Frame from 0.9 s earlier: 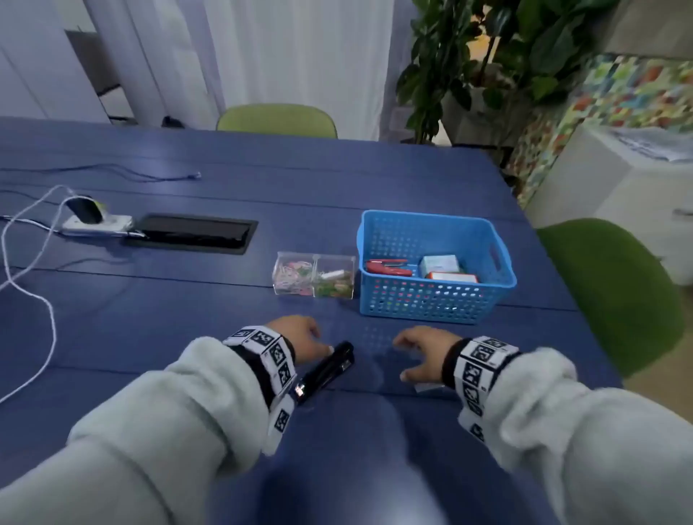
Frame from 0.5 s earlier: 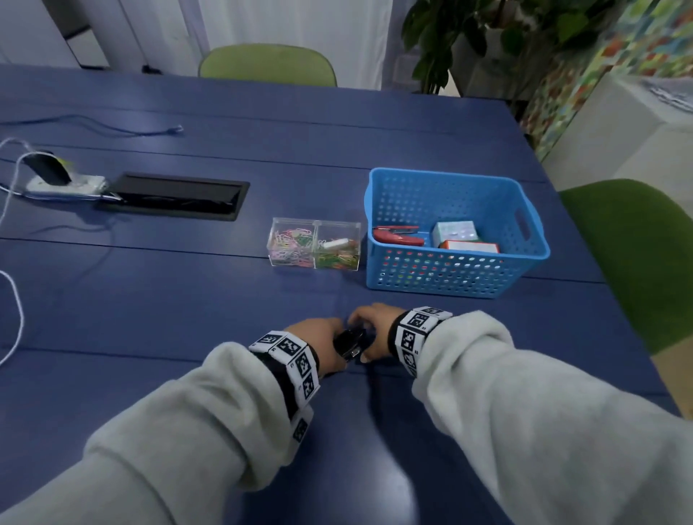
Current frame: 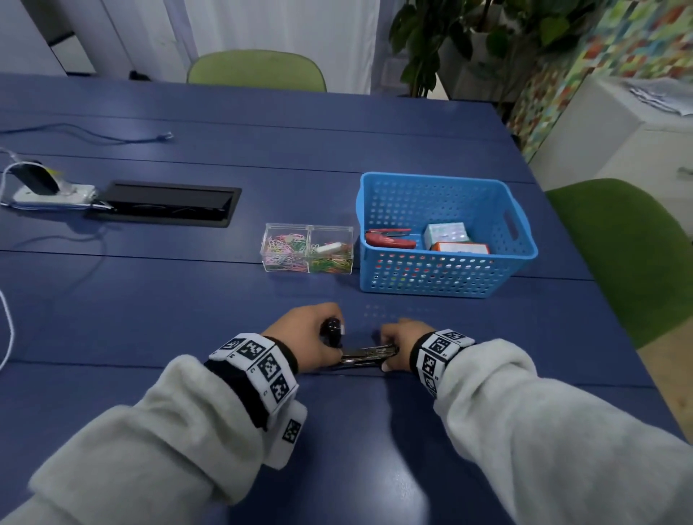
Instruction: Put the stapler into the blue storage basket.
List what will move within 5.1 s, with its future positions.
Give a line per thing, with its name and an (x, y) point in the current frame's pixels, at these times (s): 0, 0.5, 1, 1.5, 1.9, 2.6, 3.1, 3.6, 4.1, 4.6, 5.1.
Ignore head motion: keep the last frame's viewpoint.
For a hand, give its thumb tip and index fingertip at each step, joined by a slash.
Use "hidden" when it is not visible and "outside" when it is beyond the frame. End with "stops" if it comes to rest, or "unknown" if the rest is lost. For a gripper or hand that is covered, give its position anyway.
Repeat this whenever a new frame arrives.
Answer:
black stapler: (353, 353) (336, 356) (357, 362) (358, 362) (358, 362) (358, 362) (346, 357) (355, 351) (375, 340) (381, 346) (389, 338)
silver strip of staples: hidden hidden hidden (438, 367) (403, 346) (378, 355) (380, 356) (381, 348) hidden hidden hidden
left hand: (340, 352)/(342, 335) (291, 362)/(288, 348) (324, 365)/(363, 345) (323, 362)/(364, 346) (322, 364)/(364, 346) (322, 363)/(362, 345) (304, 371)/(313, 338) (321, 349)/(326, 324) (376, 354)/(383, 325) (373, 344)/(363, 321) (363, 330)/(363, 327)
right hand: (381, 369)/(384, 346) (382, 371)/(389, 349) (391, 372)/(393, 350) (440, 377)/(437, 360) (406, 355)/(405, 347) (378, 359)/(374, 352) (383, 363)/(382, 352) (389, 356)/(393, 354) (375, 340)/(385, 336) (399, 334)/(401, 337) (398, 353)/(396, 335)

